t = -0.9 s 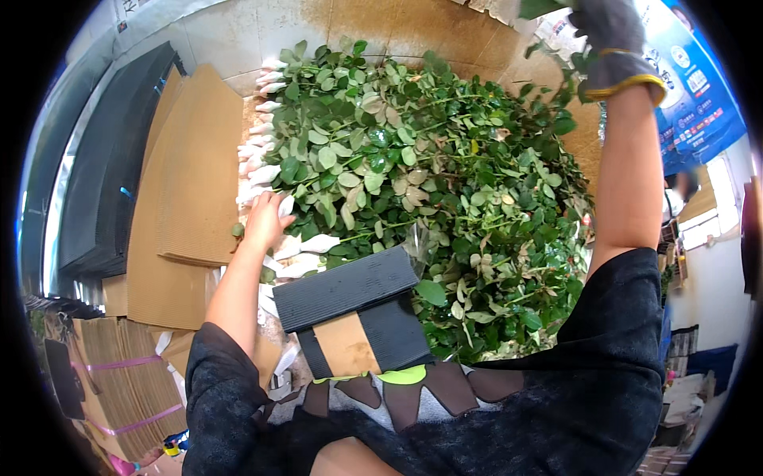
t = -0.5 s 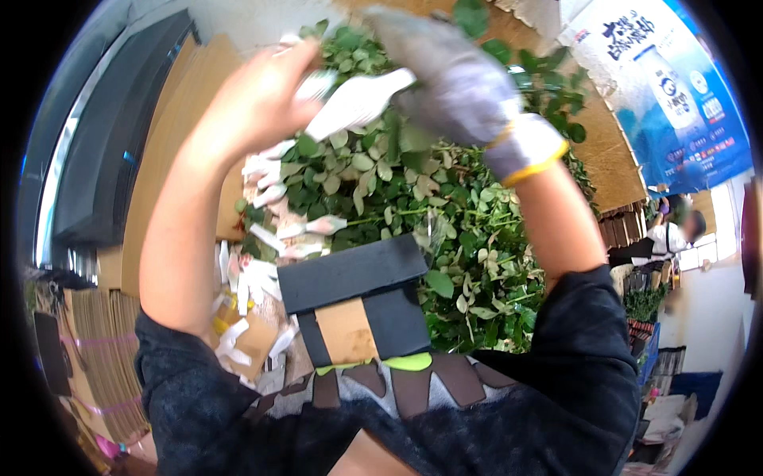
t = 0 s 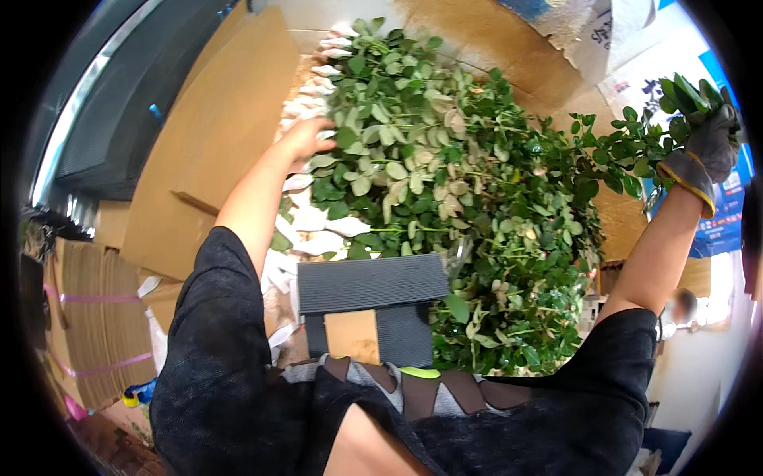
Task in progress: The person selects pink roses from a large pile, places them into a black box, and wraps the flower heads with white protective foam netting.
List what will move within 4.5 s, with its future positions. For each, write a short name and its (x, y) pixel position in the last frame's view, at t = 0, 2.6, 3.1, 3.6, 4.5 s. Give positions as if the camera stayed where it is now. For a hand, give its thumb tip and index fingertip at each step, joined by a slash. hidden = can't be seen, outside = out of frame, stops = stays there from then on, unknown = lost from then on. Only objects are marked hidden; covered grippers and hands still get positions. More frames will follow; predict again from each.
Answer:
bunch of pink roses: (650, 133) hidden hidden (649, 125) (638, 120)
left hand: (320, 141)/(322, 123) (293, 155)/(305, 137) (282, 223)/(288, 204) (286, 148)/(295, 123) (300, 175)/(302, 155)

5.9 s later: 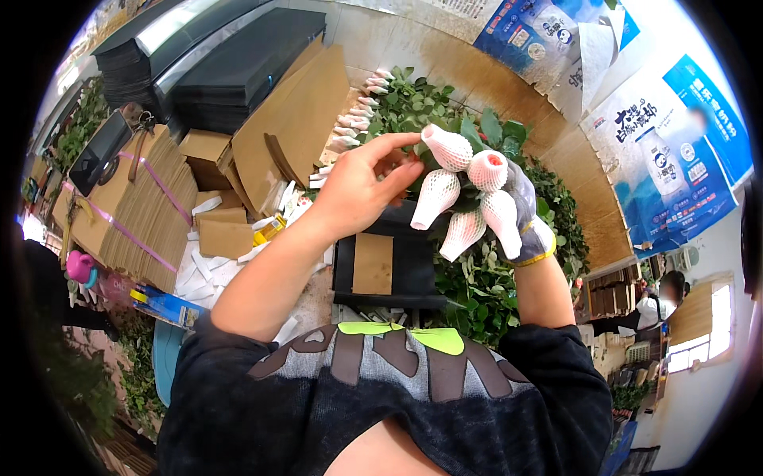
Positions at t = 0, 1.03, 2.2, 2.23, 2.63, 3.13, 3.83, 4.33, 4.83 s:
bunch of pink roses: (475, 184) (404, 178) (391, 201) (390, 205) (393, 219) (407, 180) (470, 152) (605, 152) (643, 208)
white foam net sleeve: (435, 198) (360, 196) hidden hidden hidden hidden hidden hidden hidden
white foam net sleeve: (501, 220) (417, 214) (311, 230) (293, 254) hidden hidden hidden hidden hidden
white foam net sleeve: (447, 146) (376, 147) (357, 187) (359, 190) (339, 217) hidden hidden hidden hidden
white foam net sleeve: (463, 234) (388, 227) (369, 247) (373, 252) (377, 263) (387, 219) (327, 281) hidden hidden
left hand: (417, 167)/(420, 143) (320, 219)/(313, 207) (282, 244)/(281, 229) (275, 244)/(273, 231) (311, 236)/(304, 233) (365, 286)/(359, 293) (317, 268)/(308, 252) (472, 231)/(480, 231) (368, 289)/(374, 281)
right hand: (473, 185)/(454, 147) (399, 179)/(395, 139) (395, 211)/(385, 168) (396, 212)/(385, 170) (396, 217)/(384, 187) (403, 194)/(381, 157) (480, 154)/(448, 115) (654, 154)/(645, 131) (642, 189)/(648, 177)

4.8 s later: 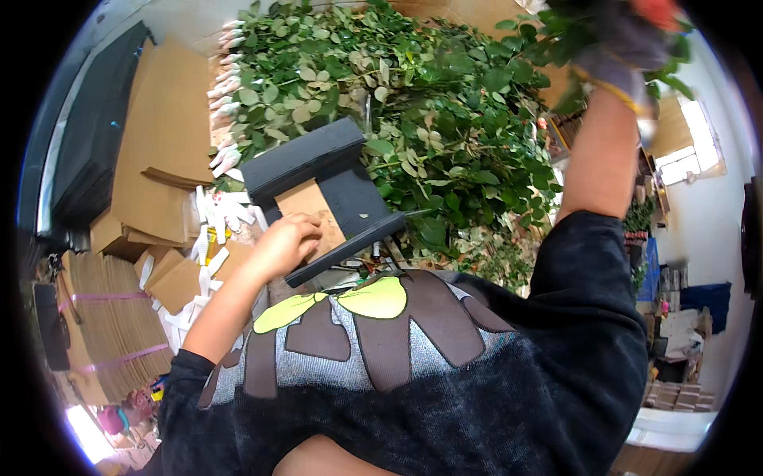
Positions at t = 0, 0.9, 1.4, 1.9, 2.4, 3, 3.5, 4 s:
bunch of pink roses: (590, 33) (372, 139) (357, 183) (345, 179) (340, 206) (339, 210) (333, 220) (334, 226)
left hand: (316, 246)/(319, 233) (315, 245)/(323, 221) (297, 242)/(295, 226) (309, 216)/(306, 190) (303, 243)/(307, 221) (320, 266)/(316, 229) (316, 254)/(316, 229) (314, 249)/(308, 219)
right hand: (580, 11)/outside (400, 147)/(386, 107) (402, 201)/(404, 201) (352, 215)/(352, 212) (353, 237)/(349, 235) (336, 223)/(337, 213) (343, 223)/(339, 215) (313, 204)/(317, 198)

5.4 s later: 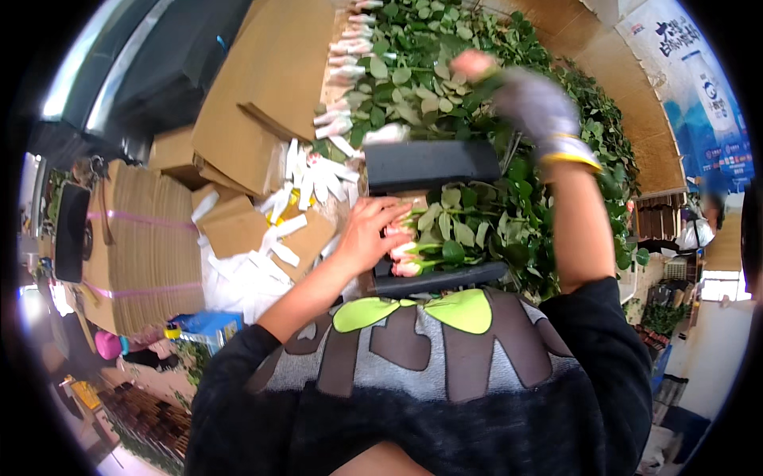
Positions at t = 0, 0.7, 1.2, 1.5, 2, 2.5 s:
bunch of pink roses: (441, 236) (434, 243) (431, 239) (427, 241) (420, 240) (426, 226)
single pink rose: (475, 65) (397, 197) stops
left hand: (404, 238)/(406, 205) (402, 237)/(401, 211) (401, 234)/(400, 201) (398, 236)/(396, 205) (396, 254)/(393, 221) (402, 254)/(401, 223)
right hand: (484, 105)/(480, 101) (436, 200)/(429, 192) (438, 209)/(425, 190) (429, 233)/(430, 221) (423, 234)/(430, 223) (430, 253)/(420, 239)

